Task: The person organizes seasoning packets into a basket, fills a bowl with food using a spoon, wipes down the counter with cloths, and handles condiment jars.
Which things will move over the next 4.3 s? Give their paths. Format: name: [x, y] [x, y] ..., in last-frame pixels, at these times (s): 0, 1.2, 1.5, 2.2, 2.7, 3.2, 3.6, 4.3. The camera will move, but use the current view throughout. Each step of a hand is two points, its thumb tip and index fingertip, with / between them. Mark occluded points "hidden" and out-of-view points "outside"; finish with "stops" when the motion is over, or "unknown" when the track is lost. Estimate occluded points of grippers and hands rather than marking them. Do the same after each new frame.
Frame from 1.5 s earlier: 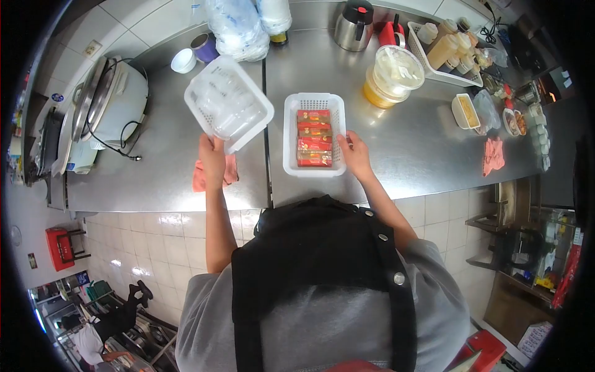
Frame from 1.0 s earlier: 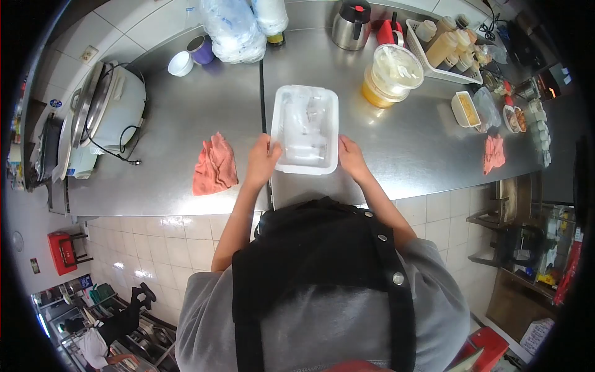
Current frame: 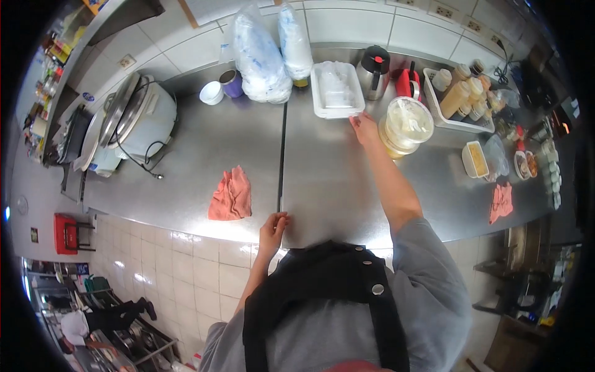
white basket with red seasoning packets: [337, 94] hidden hidden [346, 105] hidden hidden hidden hidden
pink cloth: [231, 196] [231, 196] [231, 196] [229, 196] [343, 202] [431, 216] [485, 210] [499, 201]
pink cloth: [501, 202] [501, 202] [501, 202] [501, 202] [501, 202] [503, 200] [510, 207] [524, 196]
left hand: [283, 216]/[285, 211] [288, 349]/[287, 349] [237, 323]/[236, 319] [261, 202]/[247, 194] [371, 221]/[364, 215] [450, 238]/[456, 224] [492, 236]/[500, 223] [514, 207]/[513, 193]
right hand: [358, 112]/[358, 110] [231, 338]/[227, 336] [255, 282]/[253, 276] [429, 295]/[431, 289] [465, 273]/[465, 267] [494, 204]/[504, 197] [511, 209]/[516, 203] [525, 194]/[531, 186]

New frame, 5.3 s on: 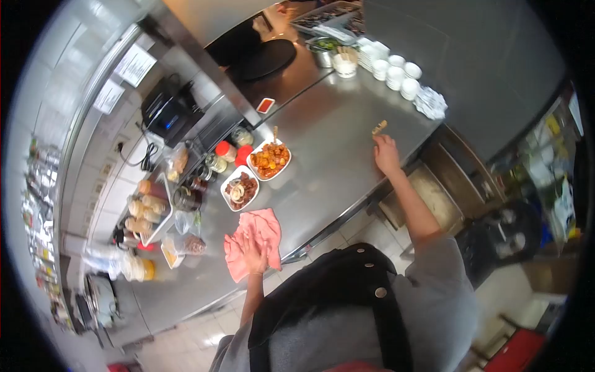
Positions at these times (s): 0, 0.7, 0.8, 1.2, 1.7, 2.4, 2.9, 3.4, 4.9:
pink cloth: [242, 254] [245, 258] [243, 257] [240, 259] [238, 256] [245, 248] [257, 245] [257, 243] [256, 237]
pink cloth: [263, 232] [266, 228] [265, 227] [265, 226] [263, 229] [288, 199] [287, 201] [294, 200] [292, 199]
left hand: [266, 240]/[251, 225] [278, 239]/[260, 226] [278, 239]/[260, 226] [276, 239]/[257, 226] [248, 242]/[233, 234] [259, 243]/[242, 234] [276, 242]/[260, 230] [276, 242]/[260, 229] [271, 235]/[255, 223]
right hand: [377, 145]/[374, 135] [308, 162]/[305, 157] [297, 161]/[295, 161] [275, 170]/[279, 165] [258, 220]/[247, 207] [272, 225]/[262, 216] [270, 221]/[259, 206] [282, 211]/[272, 197] [279, 206]/[270, 198]

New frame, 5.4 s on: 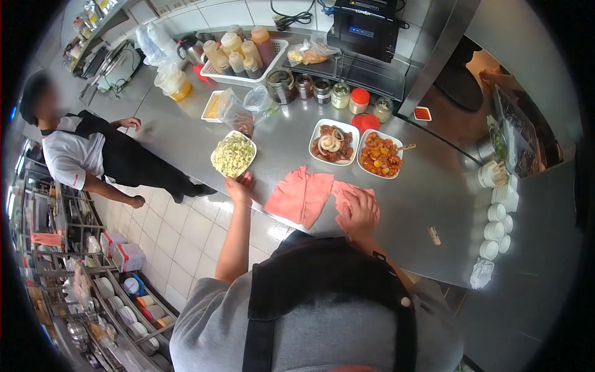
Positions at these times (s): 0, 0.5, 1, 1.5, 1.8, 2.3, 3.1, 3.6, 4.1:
pink cloth: [355, 203] [346, 203] [343, 215] stops
left hand: [228, 173]/[230, 169] [219, 179]/[221, 177] [209, 276]/[208, 273] [172, 211]/[174, 205] [152, 223]/[152, 221] [136, 213]/[137, 213] [110, 187]/[112, 190] [87, 129]/[88, 128] [75, 94]/[75, 92]
right hand: [347, 203]/[348, 189] [307, 203]/[304, 189] [180, 189]/[175, 187] [159, 177]/[157, 177] [126, 159]/[126, 161] [108, 160]/[108, 162] [97, 121]/[97, 122] [100, 111]/[100, 111] [91, 107]/[91, 107]

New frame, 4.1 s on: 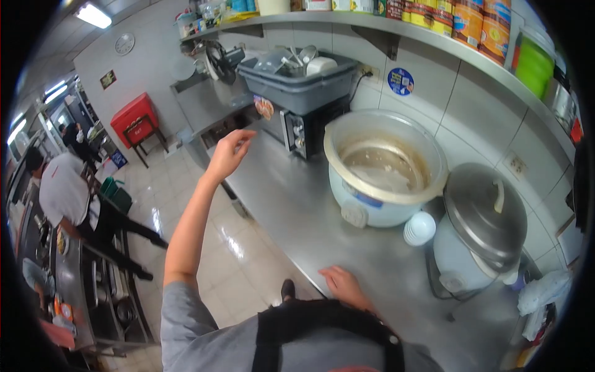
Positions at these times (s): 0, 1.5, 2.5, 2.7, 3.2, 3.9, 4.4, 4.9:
left hand: [249, 139]/[253, 130] [318, 204]/[314, 197] outside unknown
right hand: [329, 275]/[323, 271] [342, 350]/[344, 344] outside outside unknown

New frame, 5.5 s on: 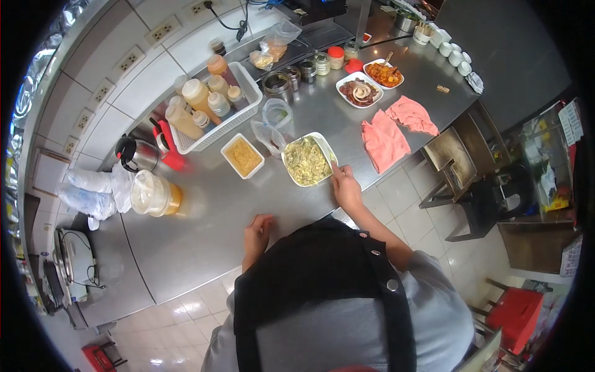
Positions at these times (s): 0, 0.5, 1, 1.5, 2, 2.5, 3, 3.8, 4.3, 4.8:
white plastic rice spoon: [324, 151] [313, 143] [312, 143] [330, 130] [330, 157] [316, 155] [313, 151] [295, 177] [306, 175] [312, 179]
left hand: [266, 217]/[270, 214] [272, 211]/[274, 208] [286, 196]/[288, 192] [288, 176]/[294, 174] [281, 184]/[287, 183] [306, 195]/[312, 193] [307, 197]/[311, 191] [307, 200]/[307, 189] [303, 199]/[294, 183] [304, 201]/[294, 184]
right hand: [334, 176]/[334, 162] [334, 150]/[327, 144] [338, 144]/[328, 138] [351, 137]/[345, 131] [344, 173]/[340, 162] [339, 166]/[331, 158] [333, 157]/[328, 153] [319, 173]/[307, 166] [332, 171]/[317, 165] [338, 175]/[323, 168]

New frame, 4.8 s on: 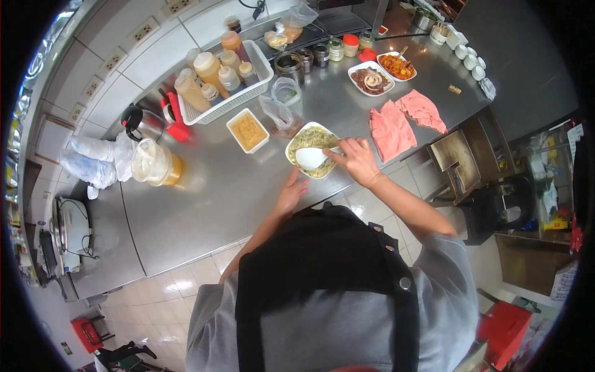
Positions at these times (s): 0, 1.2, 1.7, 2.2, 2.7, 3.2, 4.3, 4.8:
white plastic rice spoon: [315, 157] [320, 136] [315, 131] [320, 130] [310, 130] [317, 132] [329, 26] [330, 28]
left hand: [305, 180]/[297, 164] [300, 175]/[297, 168] [289, 214]/[286, 214] [278, 245]/[275, 236] [275, 210]/[275, 204] [284, 196]/[285, 192] [316, 172]/[315, 170] [323, 165]/[326, 164]
right hand: [342, 157]/[327, 148] [350, 146]/[337, 134] [345, 136]/[333, 127] [341, 134]/[333, 127] [339, 135]/[328, 126] [342, 141]/[334, 131] [340, 28]/[342, 18] [418, 64]/[416, 64]

